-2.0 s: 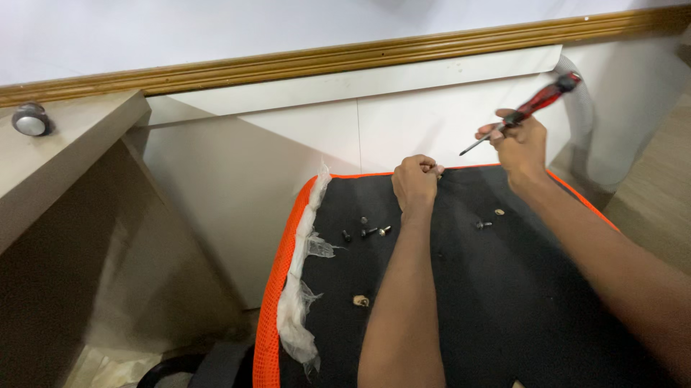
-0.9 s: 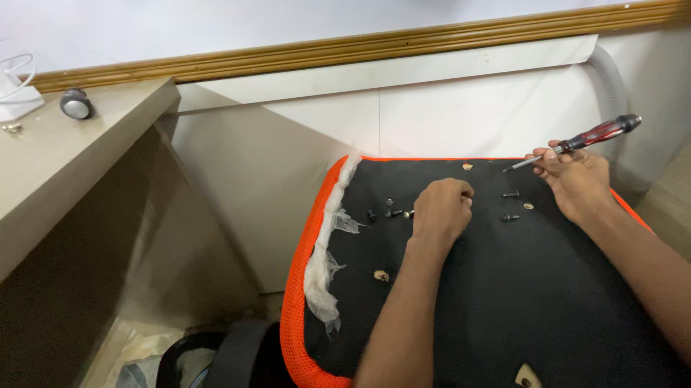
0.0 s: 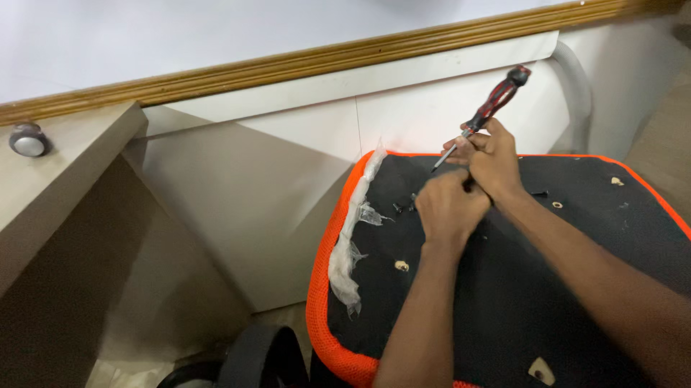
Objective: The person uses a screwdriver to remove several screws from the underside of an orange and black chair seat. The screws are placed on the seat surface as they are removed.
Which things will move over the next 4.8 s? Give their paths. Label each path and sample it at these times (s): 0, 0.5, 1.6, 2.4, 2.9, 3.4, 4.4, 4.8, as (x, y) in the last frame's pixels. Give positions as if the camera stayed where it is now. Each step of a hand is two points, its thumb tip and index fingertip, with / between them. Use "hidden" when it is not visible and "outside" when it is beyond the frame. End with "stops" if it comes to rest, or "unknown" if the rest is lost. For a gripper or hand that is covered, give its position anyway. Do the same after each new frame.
red and black screwdriver: (484, 114) (457, 141) (452, 137) (450, 140) (454, 138) (444, 141) (467, 136) (453, 141)
left hand: (477, 183)/(472, 183) (415, 188)/(426, 171) (446, 158)/(443, 146) (462, 159)/(447, 151) (452, 165)/(450, 158) (453, 164)/(443, 161) (458, 167)/(452, 159) (454, 167)/(446, 164)
right hand: (460, 139)/(465, 129) (444, 164)/(453, 156) (456, 171)/(448, 164) (456, 175)/(447, 165) (457, 174)/(448, 163) (450, 176)/(449, 170) (456, 174)/(455, 158) (463, 173)/(454, 166)

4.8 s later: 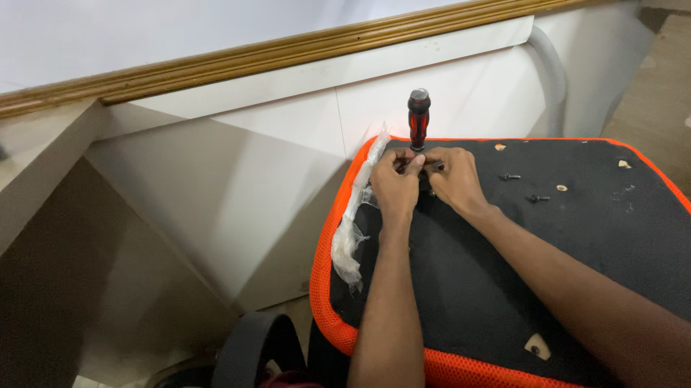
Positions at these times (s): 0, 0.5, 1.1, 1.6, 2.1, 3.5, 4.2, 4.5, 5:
red and black screwdriver: (418, 131) (409, 130) (427, 125) (438, 117) (429, 117) (439, 116) (440, 116) (451, 114) (430, 116)
right hand: (429, 163)/(420, 156) (422, 164)/(418, 157) (416, 145)/(420, 140) (422, 149)/(422, 147) (423, 151)/(424, 151) (425, 152)/(425, 148) (425, 157)/(427, 147) (431, 152)/(433, 140) (422, 152)/(425, 144)

